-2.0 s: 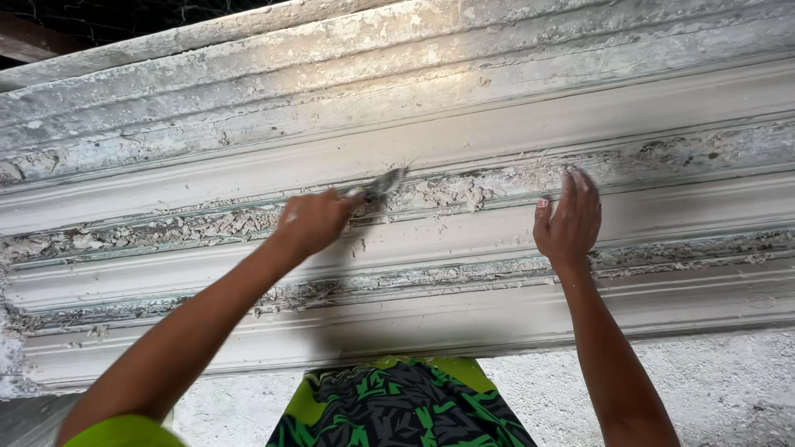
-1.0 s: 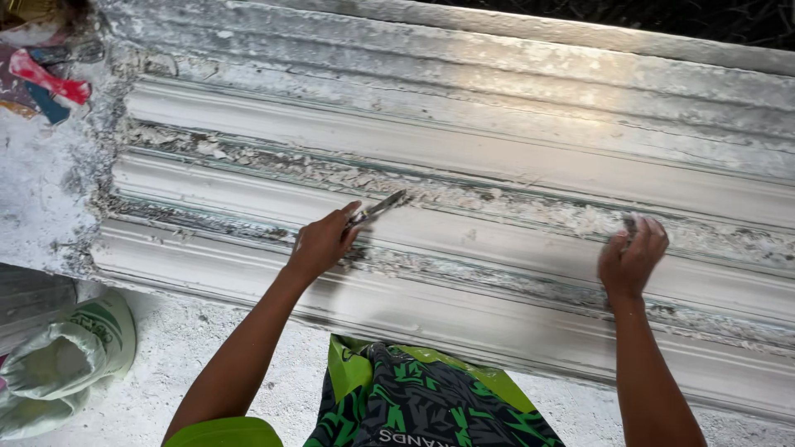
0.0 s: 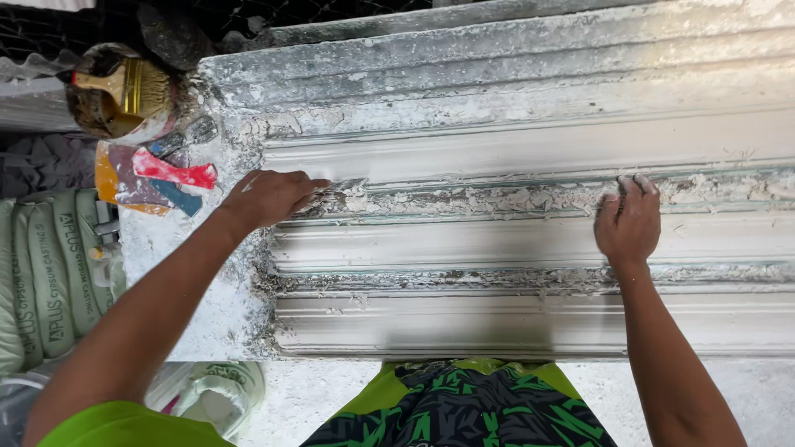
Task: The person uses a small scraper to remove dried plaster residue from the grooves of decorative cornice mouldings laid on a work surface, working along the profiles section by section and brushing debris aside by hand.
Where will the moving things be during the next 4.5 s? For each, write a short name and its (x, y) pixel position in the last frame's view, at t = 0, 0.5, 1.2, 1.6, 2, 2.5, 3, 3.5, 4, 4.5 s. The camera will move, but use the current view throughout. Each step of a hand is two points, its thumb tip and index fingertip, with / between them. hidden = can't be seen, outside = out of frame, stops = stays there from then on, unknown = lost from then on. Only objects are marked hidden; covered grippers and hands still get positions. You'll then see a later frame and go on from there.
small metal scraper: (328, 186) (351, 183) (371, 179) (411, 179) (470, 179) (481, 173) (514, 172) (555, 167) (518, 168) (579, 160)
left hand: (314, 199)/(329, 185) (332, 193)/(346, 187) (345, 192)/(355, 187) (392, 186)/(392, 186) (450, 186)/(453, 186) (455, 185)/(477, 173) (491, 181)/(502, 174) (530, 175)/(552, 166) (492, 173)/(520, 163) (565, 160)/(580, 151)
right hand: (614, 195)/(625, 181) (615, 203)/(626, 189) (614, 204)/(627, 191) (614, 206)/(631, 193) (610, 202)/(625, 193) (604, 203)/(622, 191) (599, 203)/(617, 190) (594, 201)/(616, 190) (584, 202)/(605, 196) (732, 206)/(753, 187)

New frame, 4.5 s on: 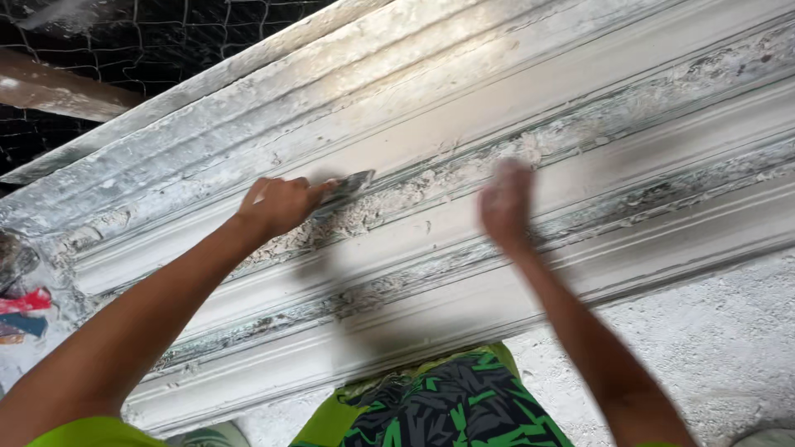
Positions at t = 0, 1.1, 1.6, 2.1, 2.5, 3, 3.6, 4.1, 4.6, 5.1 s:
small metal scraper: (338, 189) (414, 159) (387, 168) (427, 156) (429, 125) (427, 191) (474, 136) (461, 133) (493, 150) (721, 62)
left hand: (319, 194)/(340, 179) (393, 172)/(405, 152) (353, 195)/(382, 173) (401, 185)/(423, 162) (410, 158)/(424, 131) (419, 219)/(415, 196) (460, 147)/(470, 125) (457, 125)/(448, 119) (480, 171)/(487, 153) (716, 94)/(708, 87)
right hand: (493, 183)/(499, 161) (591, 134)/(606, 117) (451, 157)/(446, 133) (460, 132)/(466, 127) (504, 105)/(516, 108) (519, 196)/(536, 197) (573, 179)/(575, 173) (704, 81)/(728, 55) (698, 88)/(719, 59) (746, 71)/(767, 45)

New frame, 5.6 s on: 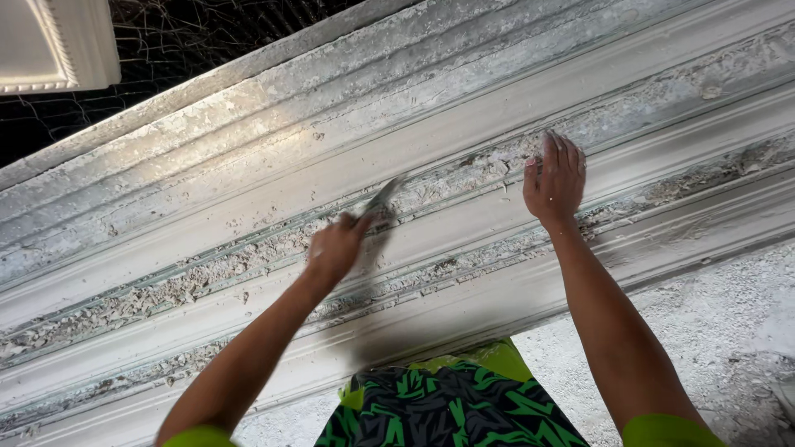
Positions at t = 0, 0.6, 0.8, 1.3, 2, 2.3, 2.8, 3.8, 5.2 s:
small metal scraper: (374, 206) (437, 171) (564, 125) (607, 114) (561, 193) (568, 199) (616, 203) (521, 318) outside
left hand: (366, 226)/(372, 213) (437, 185)/(444, 162) (545, 149)/(558, 131) (582, 143)/(589, 124) (557, 219)/(543, 193) (561, 229)/(547, 202) (602, 227)/(592, 196) (526, 308)/(526, 304) outside
right hand: (531, 158)/(547, 134) (669, 129)/(682, 99) (706, 101)/(716, 73) (693, 102)/(703, 77) (694, 101)/(711, 71) (635, 184)/(638, 163) (664, 232)/(662, 226) (589, 233)/(578, 214) outside

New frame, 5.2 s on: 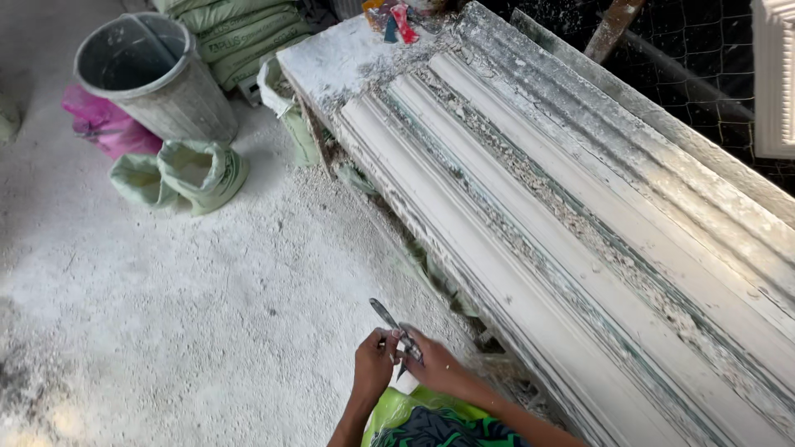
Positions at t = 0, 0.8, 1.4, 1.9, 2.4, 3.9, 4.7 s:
small metal scraper: (397, 332) (489, 129) (501, 143) (494, 126) (515, 135) (450, 92) (518, 143)
left hand: (395, 335)/(397, 345) (469, 124)/(468, 104) (481, 135)/(480, 138) (476, 142)/(476, 136) (452, 123)/(453, 107) (449, 102)/(454, 106) (503, 136)/(514, 141)
right hand: (402, 363)/(400, 326) (489, 140)/(495, 130) (497, 144)/(504, 149) (491, 131)/(495, 124) (512, 131)/(514, 140) (453, 107)/(452, 112) (559, 253)/(580, 254)

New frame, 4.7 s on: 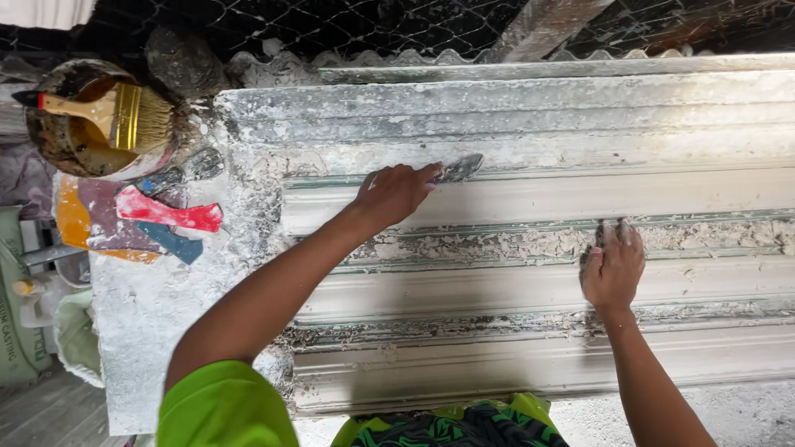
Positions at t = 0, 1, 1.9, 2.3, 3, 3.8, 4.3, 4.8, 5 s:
small metal scraper: (445, 174) (425, 191) (472, 185) (478, 190) (463, 188) (460, 168) (503, 171) (548, 170) (489, 169)
left hand: (423, 187)/(431, 168) (399, 207)/(431, 185) (437, 193)/(462, 181) (444, 203)/(468, 188) (419, 203)/(451, 182) (455, 173)/(449, 160) (502, 180)/(499, 164) (530, 179)/(524, 172) (473, 179)/(462, 171)
right hand: (597, 249)/(609, 224) (582, 247)/(594, 226) (584, 252)/(595, 230) (582, 253)/(594, 229) (562, 248)/(581, 224) (656, 238)/(668, 215) (664, 239)/(677, 218) stops

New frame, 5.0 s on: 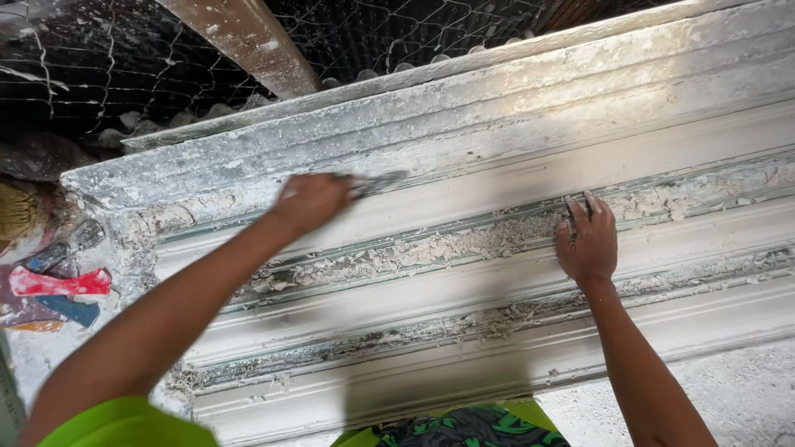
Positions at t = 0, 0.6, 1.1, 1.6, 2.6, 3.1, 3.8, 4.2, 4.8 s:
small metal scraper: (365, 187) (392, 189) (444, 178) (609, 137) (451, 159) (585, 131) (683, 102) (654, 102) (635, 134)
left hand: (347, 201)/(342, 194) (359, 206)/(386, 188) (420, 192)/(437, 179) (599, 141)/(592, 137) (449, 169)/(440, 155) (568, 137)/(585, 118) (687, 108)/(665, 104) (646, 113)/(632, 96) (631, 143)/(637, 133)
right hand: (563, 224)/(571, 199) (557, 225)/(568, 198) (551, 222)/(567, 197) (534, 224)/(549, 199) (674, 192)/(687, 165) (677, 191)/(693, 163) (682, 202)/(689, 175) outside outside

